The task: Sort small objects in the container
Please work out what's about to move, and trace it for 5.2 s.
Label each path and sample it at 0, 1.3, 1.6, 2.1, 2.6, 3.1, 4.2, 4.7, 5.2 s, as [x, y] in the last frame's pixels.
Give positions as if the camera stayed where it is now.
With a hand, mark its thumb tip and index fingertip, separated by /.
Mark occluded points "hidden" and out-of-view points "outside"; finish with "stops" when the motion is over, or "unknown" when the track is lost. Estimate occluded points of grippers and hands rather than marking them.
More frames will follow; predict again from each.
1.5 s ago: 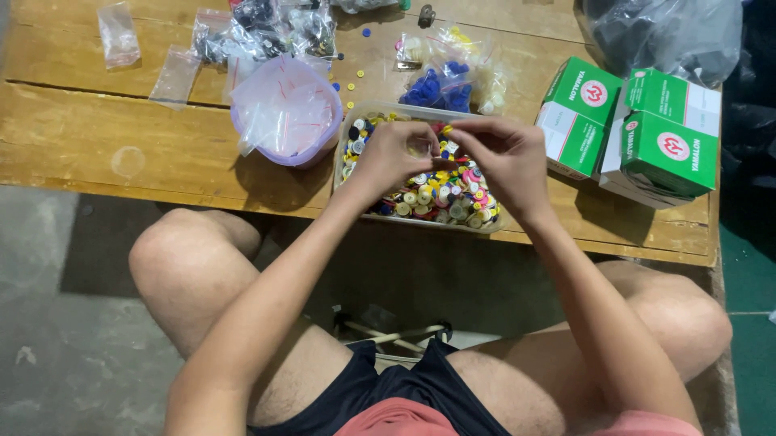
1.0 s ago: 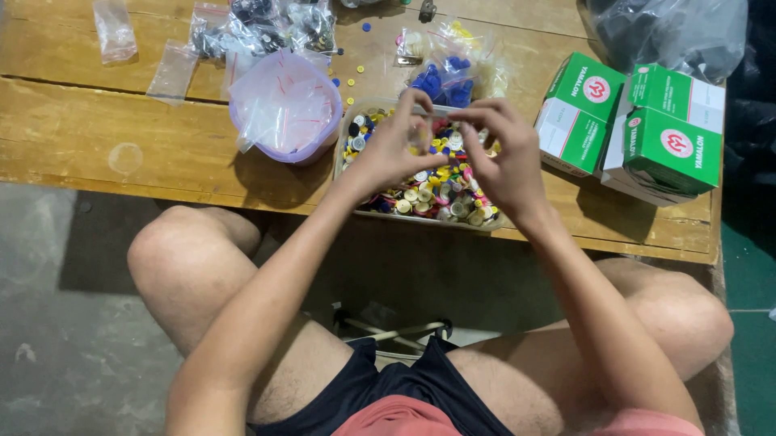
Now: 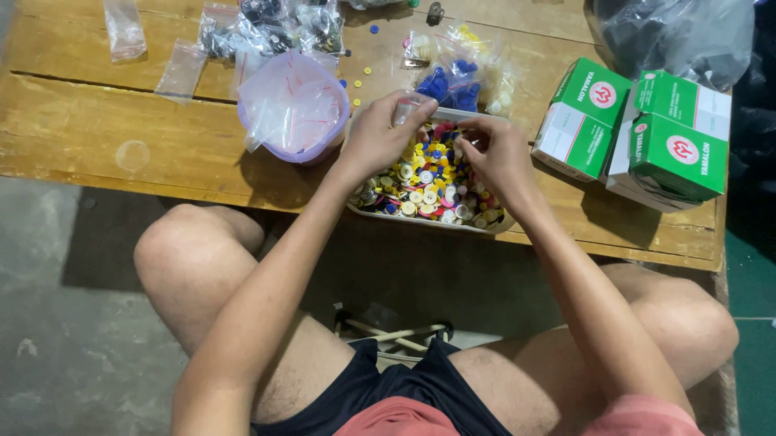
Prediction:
small clear zip bag of yellow buttons: [409, 113] [424, 120] [428, 124] [430, 118] [414, 115] [425, 139] [410, 112] [413, 113] [416, 120]
left hand: [430, 101]/[428, 102] [440, 132]/[444, 102] [447, 146]/[449, 111] [447, 136]/[451, 101] [445, 119]/[427, 100] [430, 154]/[437, 120] [440, 116]/[423, 94] [441, 120]/[426, 97] [441, 132]/[429, 106]
right hand: [457, 141]/[452, 124] [453, 131]/[457, 115] [450, 134]/[453, 122] [464, 121]/[454, 113] [440, 164]/[443, 154] [450, 136]/[450, 121] [458, 166]/[461, 156] [455, 171]/[446, 171] [445, 175]/[440, 173]

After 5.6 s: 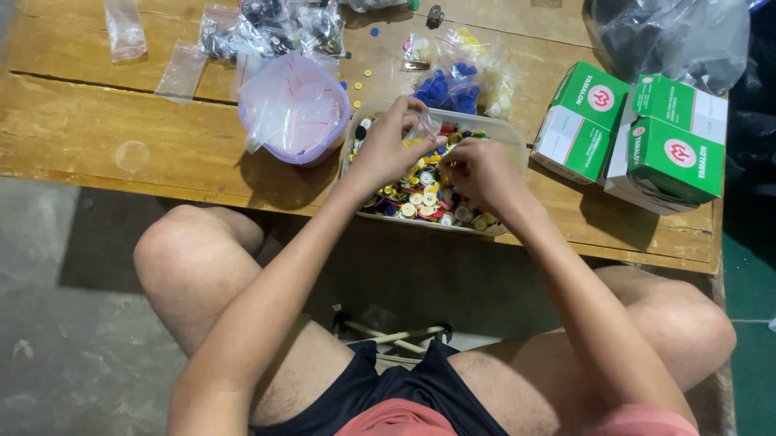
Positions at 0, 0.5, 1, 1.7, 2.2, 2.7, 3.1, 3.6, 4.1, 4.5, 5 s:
small clear zip bag of yellow buttons: [420, 131] [431, 150] [423, 123] [421, 109] [419, 108] [420, 134] [414, 129] [419, 150] [422, 156] [424, 137] [420, 128]
left hand: [443, 142]/[429, 113] [442, 169]/[440, 137] [438, 114]/[439, 111] [425, 96]/[429, 108] [426, 101]/[428, 111] [437, 147]/[431, 119] [434, 140]/[424, 112] [425, 167]/[419, 141] [425, 168]/[419, 145] [440, 144]/[439, 120] [449, 138]/[441, 107]
right hand: [444, 174]/[441, 166] [450, 148]/[440, 125] [470, 137]/[459, 130] [448, 157]/[446, 151] [434, 172]/[426, 159] [442, 155]/[439, 144] [451, 144]/[447, 131] [441, 178]/[431, 166] [439, 168]/[438, 160] [445, 154]/[444, 139] [452, 144]/[445, 139]

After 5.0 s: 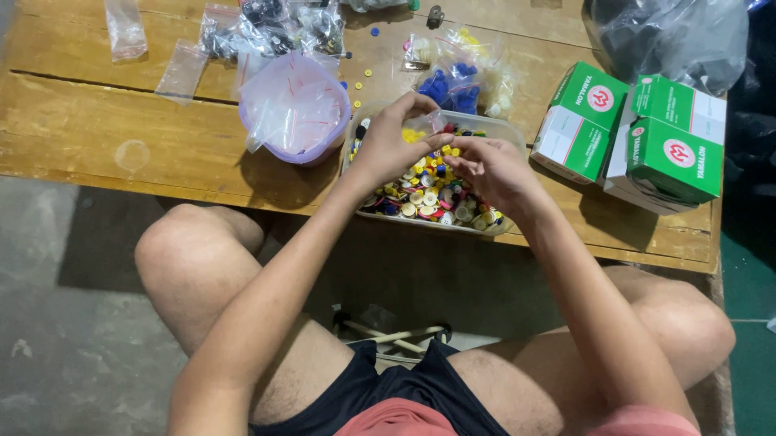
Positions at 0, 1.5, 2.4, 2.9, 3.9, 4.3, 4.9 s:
small clear zip bag of yellow buttons: [420, 128] [429, 144] [406, 111] [404, 129] [401, 123] stops
left hand: [448, 138]/[440, 108] [445, 158]/[449, 133] [430, 95]/[433, 102] [398, 87]/[419, 85] [399, 91]/[415, 95] [402, 93]/[410, 98] [426, 133]/[413, 106]
right hand: [451, 144]/[445, 140] [457, 135]/[438, 123] [446, 170]/[440, 159] [432, 164]/[423, 148] [405, 157]/[408, 152] [400, 159]/[405, 155] [414, 148]/[409, 140]

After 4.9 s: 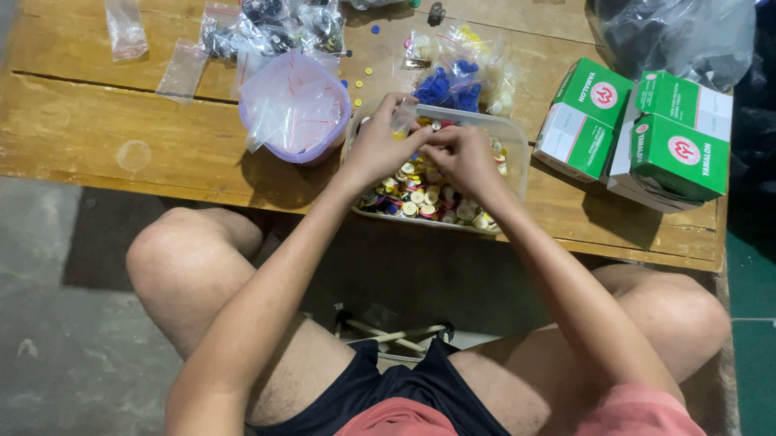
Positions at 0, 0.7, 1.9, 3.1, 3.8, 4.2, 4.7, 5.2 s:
small clear zip bag of yellow buttons: [403, 122] [408, 122] [431, 141] [425, 121] [406, 109] [408, 115] [409, 130] [413, 137]
yellow button: hidden [451, 119] [475, 102] hidden hidden hidden hidden hidden
left hand: [432, 132]/[418, 105] [439, 130]/[437, 108] [465, 161]/[454, 127] [450, 113]/[448, 109] [427, 96]/[413, 95] [439, 112]/[418, 100] [428, 136]/[419, 122] [427, 149]/[428, 123]
right hand: [419, 147]/[414, 139] [443, 124]/[447, 113] [468, 109]/[470, 99] [473, 119]/[452, 108] [450, 157]/[451, 144] [443, 160]/[445, 154] [437, 155]/[441, 152] [431, 151]/[431, 146]

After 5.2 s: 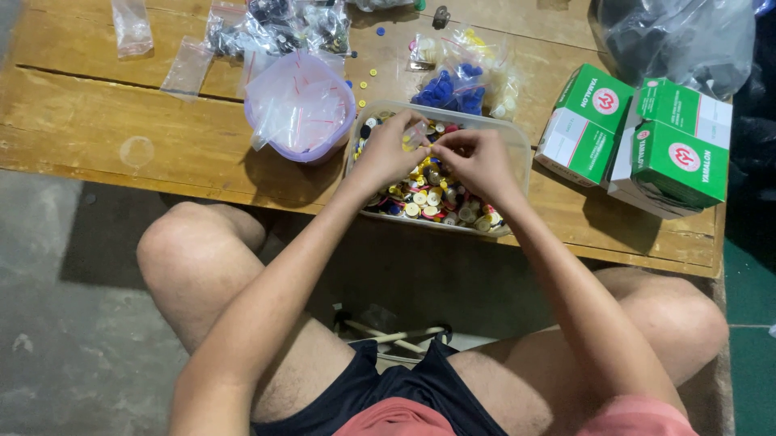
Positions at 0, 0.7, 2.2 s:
small clear zip bag of yellow buttons: [415, 138] [411, 123] [398, 122]
yellow button: [432, 148] [446, 126] hidden
left hand: [429, 150]/[429, 124] [442, 133]/[439, 110] [404, 74]/[413, 92]
right hand: [432, 151]/[432, 147] [445, 134]/[446, 122] [431, 170]/[423, 155]

